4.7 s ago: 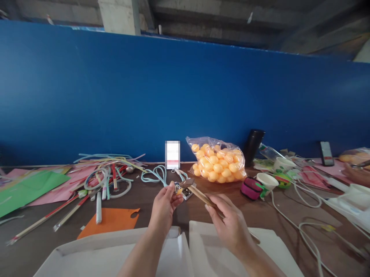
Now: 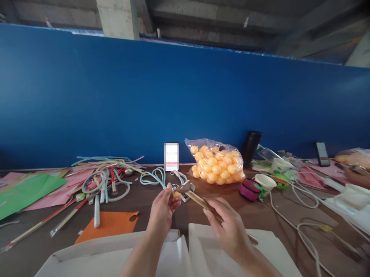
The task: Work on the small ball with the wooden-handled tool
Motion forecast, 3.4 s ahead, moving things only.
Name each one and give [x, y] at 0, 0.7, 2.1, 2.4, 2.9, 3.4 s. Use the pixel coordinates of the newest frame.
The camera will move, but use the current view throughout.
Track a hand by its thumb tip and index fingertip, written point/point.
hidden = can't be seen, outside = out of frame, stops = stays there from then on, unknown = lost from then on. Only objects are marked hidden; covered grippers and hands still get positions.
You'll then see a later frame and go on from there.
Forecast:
wooden-handled hammer: [205, 205] [212, 222] [209, 233] stops
right hand: [209, 210]/[204, 200] [216, 225]/[211, 223] [186, 193]/[185, 194] [186, 191]/[186, 193] [184, 192]/[187, 190] [187, 193]/[185, 193]

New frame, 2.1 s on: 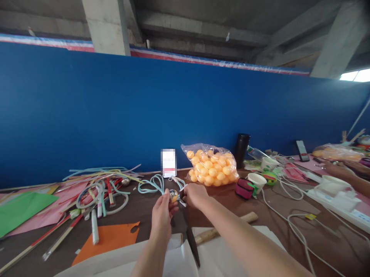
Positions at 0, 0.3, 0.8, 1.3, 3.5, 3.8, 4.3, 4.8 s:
right hand: [185, 198]/[184, 199] [185, 197]/[185, 198] [184, 197]/[186, 195] [186, 198]/[185, 198] [194, 201]/[193, 203] [194, 201]/[192, 202] stops

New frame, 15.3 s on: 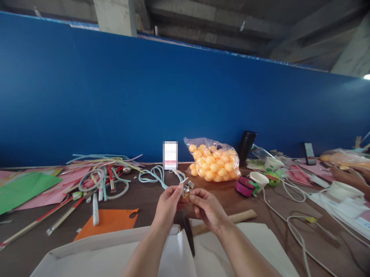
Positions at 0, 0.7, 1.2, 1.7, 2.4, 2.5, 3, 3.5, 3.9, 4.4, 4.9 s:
wooden-handled hammer: [207, 227] [207, 227] [207, 227] [207, 227] [207, 227] [207, 227] [207, 227] [207, 227] [208, 225] [212, 212] [207, 199]
small orange ball with metal tacks: [186, 192] [186, 192] [185, 191] [185, 192] [185, 192] [185, 192] [185, 191] [184, 191] [178, 190] [176, 188] [178, 190]
left hand: [184, 185]/[184, 192] [183, 185]/[183, 192] [183, 185]/[183, 192] [183, 185]/[183, 191] [182, 185]/[183, 191] [181, 185]/[183, 190] [181, 186]/[183, 190] [181, 185]/[183, 190] [175, 183]/[175, 189] [171, 183]/[173, 188] [174, 184]/[175, 189]
right hand: [190, 195]/[191, 197] [189, 195]/[191, 196] [189, 195]/[191, 197] [189, 195]/[191, 198] [188, 195]/[191, 197] [188, 195]/[191, 197] [188, 194]/[190, 197] [189, 191]/[191, 192] [216, 227]/[206, 222] [213, 214]/[207, 211] [203, 201]/[196, 194]

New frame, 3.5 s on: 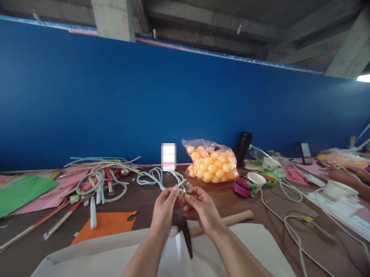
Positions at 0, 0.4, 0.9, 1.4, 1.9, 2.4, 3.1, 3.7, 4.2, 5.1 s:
wooden-handled hammer: [205, 228] [206, 226] [210, 213] [204, 200] [205, 198] [204, 203] stops
small orange ball with metal tacks: [182, 192] [176, 192] [174, 190] [176, 191] [175, 192] [175, 192] [176, 192] [175, 191] stops
left hand: [178, 187]/[180, 192] [173, 185]/[173, 190] [170, 184]/[171, 189] [172, 186]/[173, 190] [172, 186]/[172, 190] [170, 186]/[173, 190] [170, 186]/[172, 190] [170, 187]/[172, 189] stops
right hand: [187, 192]/[189, 193] [214, 228]/[204, 223] [211, 214]/[205, 212] [201, 202]/[194, 195] [201, 200]/[194, 192] [200, 203]/[192, 196] [199, 203]/[192, 195] [198, 204]/[191, 196] [199, 203]/[192, 195] [201, 202]/[195, 193]

